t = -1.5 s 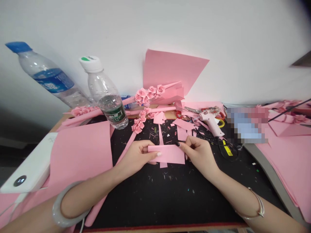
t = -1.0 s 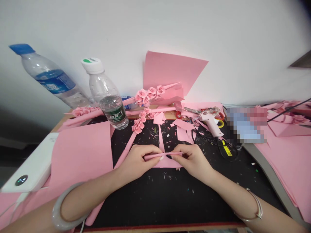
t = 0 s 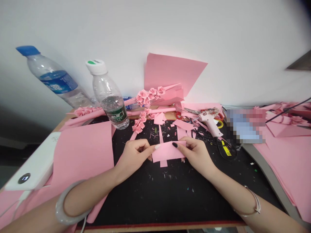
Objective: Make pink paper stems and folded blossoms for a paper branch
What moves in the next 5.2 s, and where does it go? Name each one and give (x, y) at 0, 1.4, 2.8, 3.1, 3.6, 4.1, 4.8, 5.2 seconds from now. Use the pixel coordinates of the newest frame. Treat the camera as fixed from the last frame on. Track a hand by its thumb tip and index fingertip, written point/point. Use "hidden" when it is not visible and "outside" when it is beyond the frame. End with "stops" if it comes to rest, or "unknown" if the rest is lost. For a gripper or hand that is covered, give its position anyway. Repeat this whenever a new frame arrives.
small pink paper square: (168, 151) (167, 147) (165, 152) (164, 151) (164, 151) (164, 151) (167, 162) (168, 165)
left hand: (156, 147)/(150, 157) (157, 145)/(163, 143) (161, 150)/(161, 145) (160, 149)/(162, 142) (160, 149)/(161, 141) (162, 152)/(161, 140) (162, 163)/(167, 151) (163, 164)/(167, 153)
right hand: (175, 144)/(176, 149) (172, 150)/(172, 152) (173, 150)/(168, 142) (171, 150)/(168, 142) (171, 152)/(168, 140) (171, 154)/(168, 142) (171, 158)/(170, 162) (171, 156)/(181, 164)

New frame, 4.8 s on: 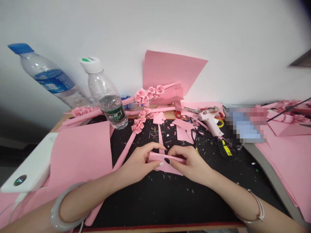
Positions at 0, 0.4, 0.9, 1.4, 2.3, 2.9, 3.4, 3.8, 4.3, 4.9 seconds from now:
small pink paper square: (166, 162) (167, 165) (165, 155) (163, 155) (171, 146) (169, 148) (169, 152) (164, 145) (165, 143) (161, 145)
left hand: (162, 163)/(166, 151) (162, 165)/(167, 154) (159, 154)/(161, 144) (159, 150)/(161, 147) (153, 145)/(149, 148) (160, 156)/(162, 140) (158, 150)/(162, 147) (156, 145)/(158, 142) (148, 141)/(153, 137) (155, 146)/(154, 142)
right hand: (171, 159)/(170, 163) (170, 156)/(181, 165) (179, 141)/(191, 151) (172, 152)/(173, 158) (182, 139)/(182, 145) (173, 157)/(172, 134) (175, 146)/(173, 144) (175, 144)/(174, 144) (183, 141)/(176, 136) (169, 157)/(166, 147)

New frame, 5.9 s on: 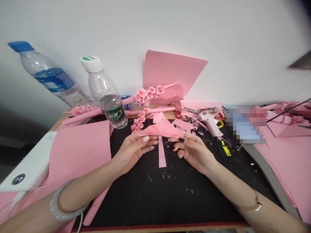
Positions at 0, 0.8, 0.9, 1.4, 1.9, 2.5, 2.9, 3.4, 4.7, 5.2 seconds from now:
small pink paper square: (160, 129) (163, 142) (164, 142) (165, 139) (167, 156) (165, 145) (170, 130) (169, 131) (167, 140) (166, 139)
left hand: (149, 137)/(152, 136) (155, 147)/(155, 156) (156, 148)/(155, 157) (152, 145)/(153, 155) (161, 157)/(162, 169) (155, 146)/(155, 163) (160, 130)/(161, 143) (161, 136)/(163, 150) unknown
right hand: (181, 140)/(176, 135) (178, 144)/(178, 150) (179, 145)/(181, 150) (180, 151)/(177, 153) (175, 153)/(183, 171) (176, 147)/(172, 161) (179, 135)/(173, 145) (180, 138)/(179, 152) (171, 145)/(171, 154) (169, 146)/(170, 156)

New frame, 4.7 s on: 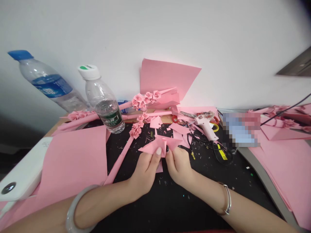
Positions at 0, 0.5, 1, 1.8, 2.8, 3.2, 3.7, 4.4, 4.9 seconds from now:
right hand: (167, 150)/(167, 159) (165, 151)/(165, 161) (167, 151)/(167, 164) (169, 145)/(170, 153) (168, 139)/(169, 144) (168, 141)/(167, 144) (164, 146)/(161, 147) (161, 148)/(162, 150) (166, 144)/(167, 149)

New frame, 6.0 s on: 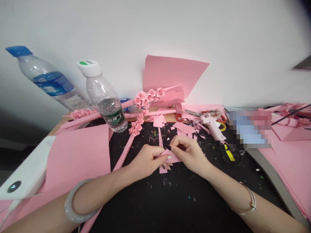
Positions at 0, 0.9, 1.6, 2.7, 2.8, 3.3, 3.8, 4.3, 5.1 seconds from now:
small pink paper square: (170, 156) (166, 143) (165, 149) (169, 151) (169, 152) (169, 152) (168, 155) stops
left hand: (171, 156)/(165, 165) (164, 139)/(162, 152) (172, 154)/(170, 151) (172, 152)/(169, 154) (172, 152)/(169, 154) (172, 152)/(169, 153) (173, 160)/(173, 146) (173, 164)/(179, 150) unknown
right hand: (170, 145)/(176, 152) (174, 137)/(182, 149) (175, 149)/(181, 159) (177, 150)/(183, 162) (176, 152)/(177, 159) (178, 157)/(175, 149) (174, 161)/(175, 161) (173, 158)/(177, 160) (174, 151)/(178, 156)

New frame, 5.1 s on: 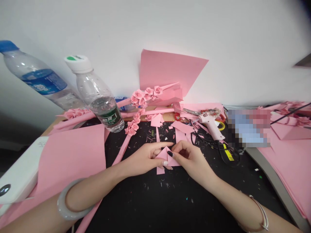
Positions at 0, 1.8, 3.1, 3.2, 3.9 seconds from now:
right hand: (172, 151)/(175, 156) (172, 152)/(182, 162) (175, 149)/(180, 161) (176, 148)/(183, 159) (174, 152)/(178, 160)

